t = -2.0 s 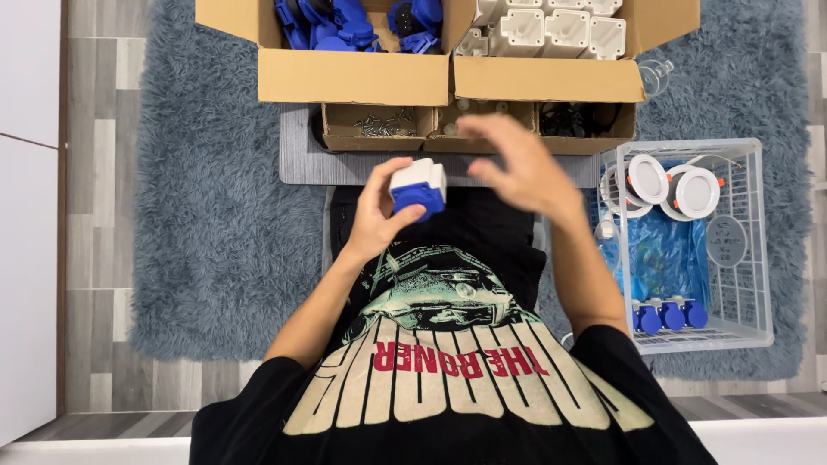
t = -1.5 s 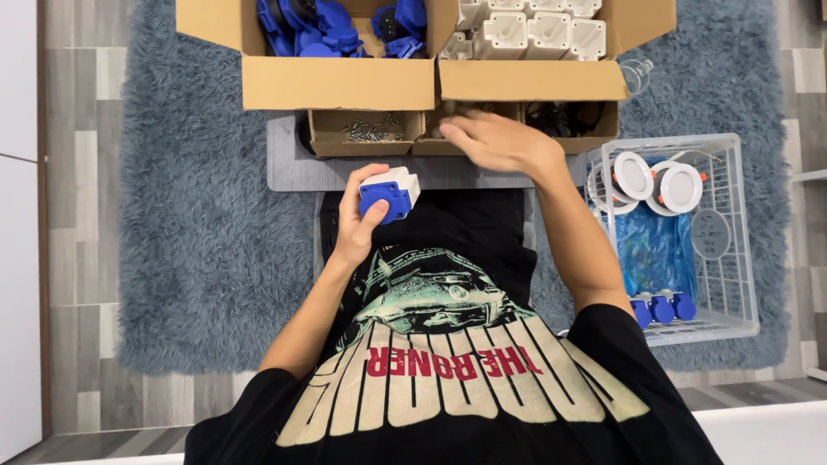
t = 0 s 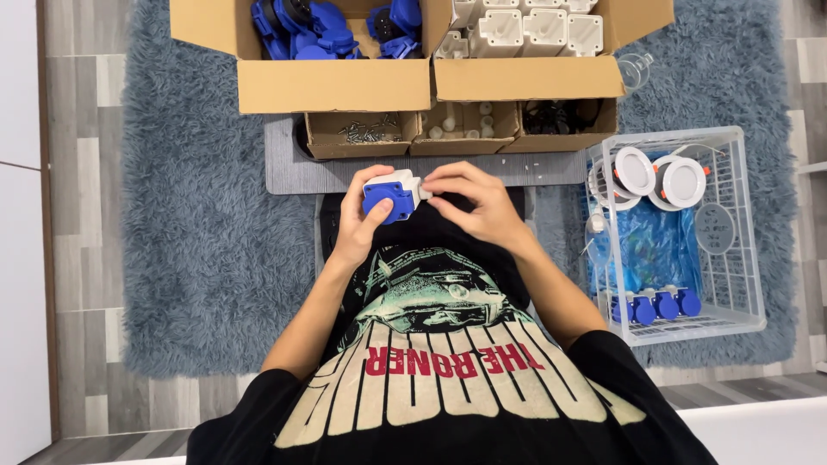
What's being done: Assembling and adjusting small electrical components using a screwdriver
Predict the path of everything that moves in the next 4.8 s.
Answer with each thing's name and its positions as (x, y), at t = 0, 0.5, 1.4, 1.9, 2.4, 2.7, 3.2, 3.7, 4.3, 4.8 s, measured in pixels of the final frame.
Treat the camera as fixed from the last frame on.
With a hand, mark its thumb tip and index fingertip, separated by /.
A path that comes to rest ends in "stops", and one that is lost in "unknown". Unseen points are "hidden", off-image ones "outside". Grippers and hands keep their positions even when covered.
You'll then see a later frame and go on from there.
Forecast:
blue and white industrial socket: (390, 196) (399, 202) (424, 209) (398, 181) (411, 178) (413, 174) (412, 170) (412, 169) (418, 174) (418, 174)
small white cable gland: (425, 192) (428, 197) (423, 181) (421, 173) hidden hidden hidden hidden hidden hidden
orange-handled screwdriver: hidden hidden hidden hidden hidden hidden hidden hidden (436, 208) (444, 225)
left hand: (392, 204)/(392, 171) (407, 210)/(401, 174) (440, 234)/(421, 176) (414, 202)/(399, 159) (418, 196)/(410, 154) (424, 190)/(408, 154) (427, 187)/(406, 152) (427, 185)/(402, 153) (413, 218)/(410, 199) (439, 233)/(441, 229)
right hand: (430, 201)/(425, 189) (433, 201)/(428, 194) (445, 196)/(445, 188) (444, 226)/(441, 210) (438, 210)/(429, 206) (428, 208)/(431, 204) (424, 207)/(430, 203) (419, 205)/(430, 202) (446, 231)/(446, 238) (455, 257)/(442, 220)

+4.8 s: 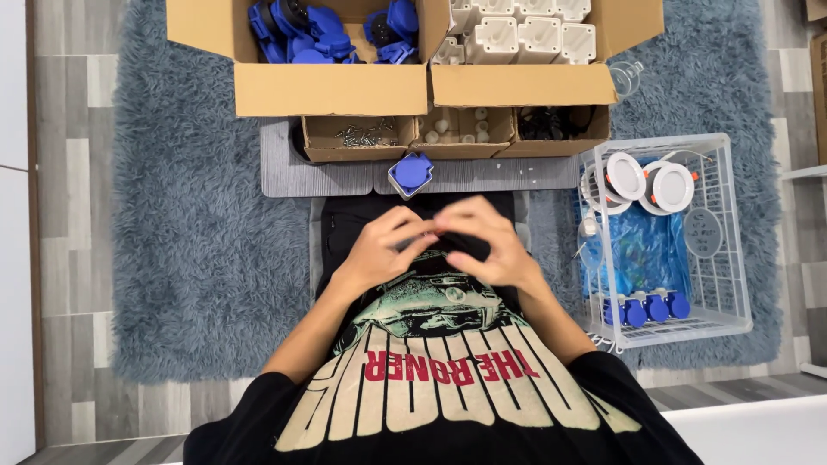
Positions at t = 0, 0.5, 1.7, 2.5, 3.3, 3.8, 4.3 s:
orange-handled screwdriver: (435, 229) (412, 218) (409, 128) (446, 127) (477, 139) (485, 154) (499, 144)
small metal screw: hidden hidden hidden (355, 128) (363, 144) (380, 165) (397, 180)
left hand: (431, 236)/(433, 232) (413, 222)/(421, 197) (437, 247)/(426, 248) (359, 155)/(349, 135) (361, 149)/(368, 138) (372, 166)/(384, 161) (394, 189)/(401, 174)
right hand: (446, 260)/(434, 223) (457, 217)/(464, 198) (438, 129)/(449, 108) (497, 129)/(509, 110) (546, 137)/(556, 119) (531, 152)/(565, 120) (533, 135)/(586, 79)

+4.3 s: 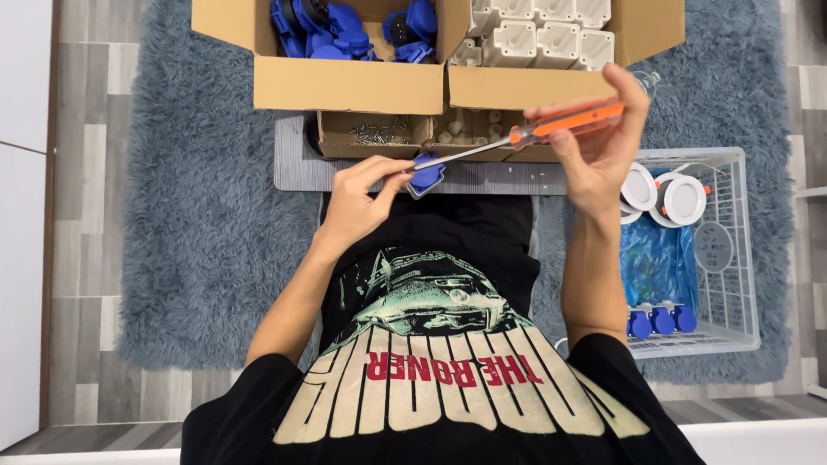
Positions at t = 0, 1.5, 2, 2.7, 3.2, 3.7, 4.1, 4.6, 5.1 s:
orange-handled screwdriver: (514, 137) (471, 143) (472, 145) (474, 144) (471, 144) (470, 145) (467, 144) (468, 156) (467, 148)
left hand: (405, 179)/(413, 164) (432, 199)/(434, 171) stops
right hand: (549, 128)/(606, 73) (485, 138)/(484, 78) (469, 132)/(476, 72) (450, 128)/(481, 66) (475, 134)/(478, 70) (488, 140)/(469, 68) (463, 132)/(470, 75) (496, 156)/(465, 88) (443, 124)/(461, 83)

